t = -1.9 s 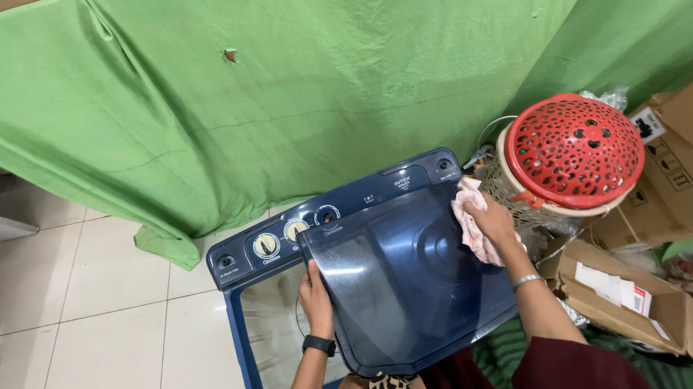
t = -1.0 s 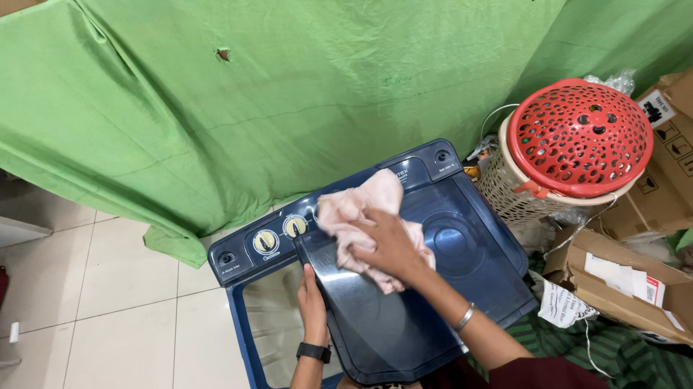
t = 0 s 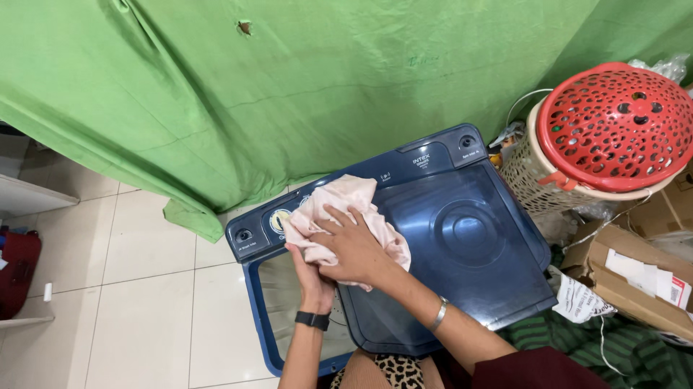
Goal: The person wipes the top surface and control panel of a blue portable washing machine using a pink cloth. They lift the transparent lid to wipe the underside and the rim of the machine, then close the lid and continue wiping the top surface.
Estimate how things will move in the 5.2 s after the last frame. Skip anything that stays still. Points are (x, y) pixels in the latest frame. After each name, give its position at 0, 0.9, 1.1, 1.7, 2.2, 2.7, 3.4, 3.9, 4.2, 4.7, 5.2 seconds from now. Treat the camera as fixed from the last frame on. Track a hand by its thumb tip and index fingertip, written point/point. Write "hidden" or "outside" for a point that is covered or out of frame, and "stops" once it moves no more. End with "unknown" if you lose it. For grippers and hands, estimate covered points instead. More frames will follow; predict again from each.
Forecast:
pink cloth: (344, 225) (470, 204) (384, 248) (539, 269) (396, 274) (413, 191) (549, 281) (479, 314) (423, 319) (510, 224) (395, 270)
transparent blue washing machine lid: (433, 259) (433, 254) (436, 255) (416, 256) (429, 258) (423, 265) (418, 258) (433, 258) (433, 260) (420, 263) (432, 270)
left hand: (287, 245)/(313, 230) (335, 232)/(346, 240) (328, 241)/(339, 240) (323, 245)/(336, 244) (321, 249)/(340, 252) (320, 257)/(336, 256) (319, 242)/(332, 241) (331, 236)/(348, 234) (331, 238)/(349, 237) (328, 248)/(344, 248) (328, 259)/(341, 257)
right hand: (321, 270)/(308, 236) (426, 227)/(438, 193) (364, 305)/(355, 266) (496, 289)/(513, 260) (365, 333)/(358, 295) (376, 206)/(384, 181) (540, 263)/(558, 257) (440, 352)/(462, 320) (385, 380)/(376, 342) (475, 212)/(491, 193) (361, 317)/(364, 276)

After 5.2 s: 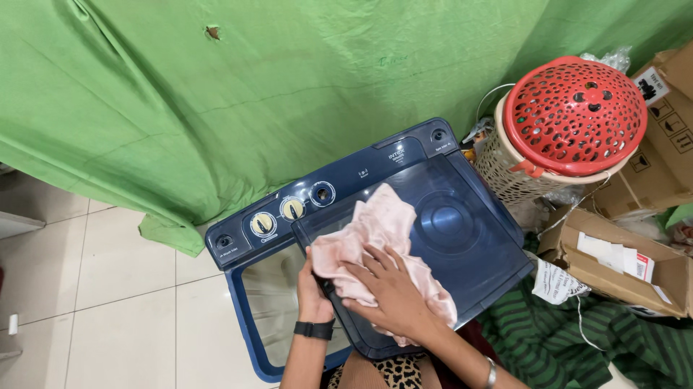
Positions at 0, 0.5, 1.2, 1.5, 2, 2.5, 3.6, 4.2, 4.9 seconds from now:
pink cloth: (377, 254) (460, 190) (335, 222) (355, 219) (460, 189) (493, 239) (514, 200) (537, 153) (482, 171)
transparent blue washing machine lid: (414, 255) (408, 261) (418, 254) (412, 255) (410, 272) (402, 267) (403, 202) (393, 218) (351, 222)
left hand: (312, 252)/(325, 249) (310, 250)/(325, 249) (309, 261)/(324, 256) (307, 261)/(325, 263) (310, 259)/(328, 261) (292, 253)/(315, 249) (286, 197)/(276, 187) (395, 244)/(346, 231) (385, 235)/(338, 223)
right hand: (346, 302)/(347, 262) (430, 185)/(444, 167) (306, 260)/(303, 227) (320, 219)/(322, 201) (435, 175)/(447, 160) (494, 224)/(500, 217) (539, 166)/(527, 153) (608, 116)/(614, 120) (505, 176)/(493, 158)

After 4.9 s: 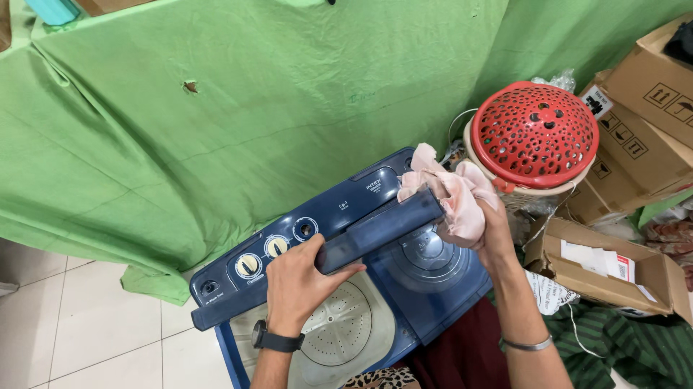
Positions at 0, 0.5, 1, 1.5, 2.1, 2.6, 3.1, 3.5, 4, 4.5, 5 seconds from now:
pink cloth: (453, 194) (455, 192) (453, 214) (450, 204) (465, 173) (458, 129) (349, 192) (454, 98) (368, 185) (396, 154) (384, 248)
transparent blue washing machine lid: (330, 257) (338, 247) (346, 236) (371, 216) (382, 222) (389, 190) (400, 170) (385, 191) (411, 162) (382, 199) (352, 208)
left hand: (364, 266)/(318, 260) (374, 257)/(325, 252) (390, 245)/(344, 241) (420, 215)/(377, 210) (437, 212)/(408, 208) (354, 232)/(323, 216) (334, 227)/(316, 217) (348, 221)/(316, 216) (347, 187)/(335, 212) (335, 211)/(316, 245) (284, 229)/(284, 259)
right hand: (473, 197)/(461, 182) (454, 224)/(460, 186) (452, 226)/(456, 205) (445, 204)/(453, 196) (446, 217)/(455, 167) (446, 145)/(458, 110) (346, 229)/(336, 190) (448, 122)/(467, 82) (359, 222)/(368, 190) (395, 191)/(407, 151) (377, 279)/(393, 243)

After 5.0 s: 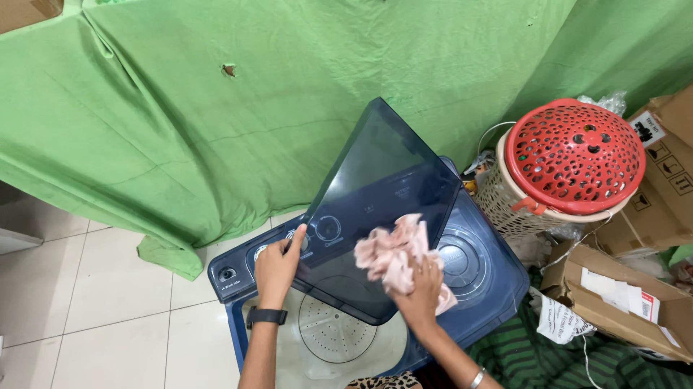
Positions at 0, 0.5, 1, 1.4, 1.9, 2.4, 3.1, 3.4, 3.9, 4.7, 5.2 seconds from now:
pink cloth: (398, 257) (378, 203) (413, 211) (446, 211) (371, 158) (365, 139) (450, 199) (400, 259) (410, 189) (380, 261) (333, 282)
transparent blue washing machine lid: (374, 214) (368, 224) (375, 231) (371, 229) (371, 226) (376, 224) (369, 218) (372, 217) (372, 214) (381, 217) (391, 223)
left hand: (302, 227)/(297, 257) (287, 239)/(289, 262) (321, 211)/(303, 209) (320, 207)/(308, 211) (316, 205)/(306, 213) (317, 203)/(305, 216) (314, 200)/(303, 215) (312, 201)/(303, 213) (315, 200)/(305, 212) (331, 214)/(308, 210) (343, 226)/(314, 208)
right hand: (387, 287)/(409, 253) (371, 221)/(376, 192) (400, 231)/(412, 204) (434, 233)/(449, 203) (355, 176)/(368, 150) (349, 158)/(359, 128) (435, 211)/(473, 204) (378, 290)/(403, 255) (400, 208)/(416, 178) (373, 297)/(371, 258) (322, 315)/(299, 294)

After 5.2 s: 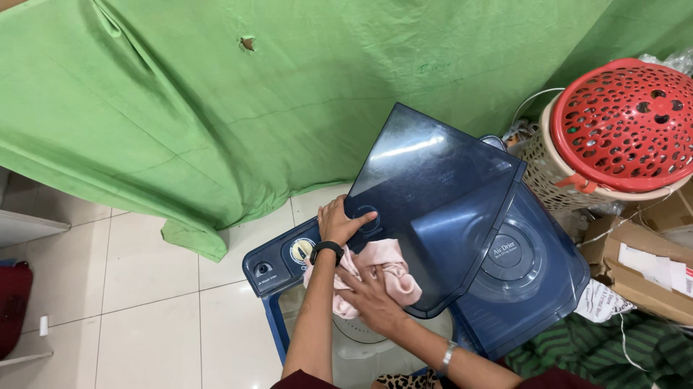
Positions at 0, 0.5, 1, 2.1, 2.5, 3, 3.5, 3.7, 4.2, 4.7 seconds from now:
pink cloth: (370, 276) (384, 289) (455, 300) (407, 225) (465, 180) (440, 232) (516, 214) (454, 213) (463, 188) (593, 213)
transparent blue washing machine lid: (428, 211) (425, 211) (422, 209) (421, 214) (414, 209) (410, 219) (448, 274) (444, 267) (443, 289) (463, 289)
left hand: (376, 216)/(343, 195) (374, 215)/(343, 194) (373, 213)/(342, 196) (367, 219)/(345, 202) (361, 226)/(318, 216) (327, 260)/(347, 260) (346, 271)/(364, 280) (344, 269)/(361, 280) (337, 274)/(351, 292) (329, 256)/(347, 247)
right hand: (360, 310)/(336, 289) (386, 321)/(367, 306) (469, 326)/(452, 308) (398, 264)/(395, 226) (439, 200)/(462, 170) (417, 269)/(432, 228) (487, 232)/(517, 205) (426, 240)/(443, 207) (446, 207)/(475, 176) (606, 208)/(587, 194)

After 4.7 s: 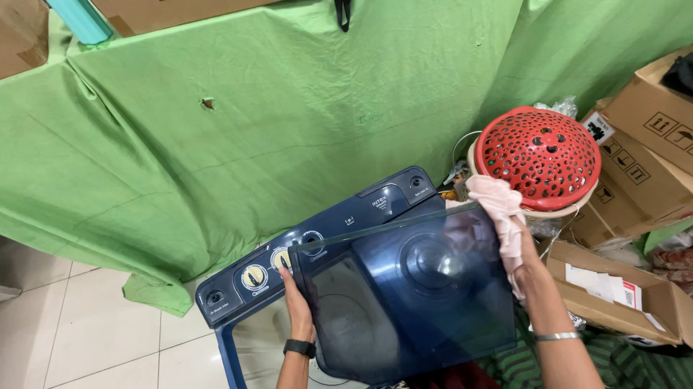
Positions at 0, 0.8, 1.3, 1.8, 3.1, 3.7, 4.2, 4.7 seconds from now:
pink cloth: (500, 216) (516, 245) (441, 234) (392, 234) (456, 246) (379, 241) (458, 235) (469, 269)
transparent blue washing machine lid: (403, 292) (420, 278) (413, 275) (421, 281) (421, 286) (418, 295) (414, 296) (398, 273)
left hand: (280, 270)/(300, 265) (318, 280)/(316, 259) (337, 282)/(328, 268) (337, 295)/(323, 288) (341, 286)/(343, 297) (333, 303)/(326, 305) (335, 292)/(332, 297) (328, 282)/(321, 283)
right hand: (507, 210)/(495, 201) (542, 232)/(522, 222) (419, 244)/(439, 222) (391, 262)/(380, 237) (442, 256)/(459, 238) (390, 259)/(366, 251) (455, 268)/(442, 234) (475, 304)/(466, 271)

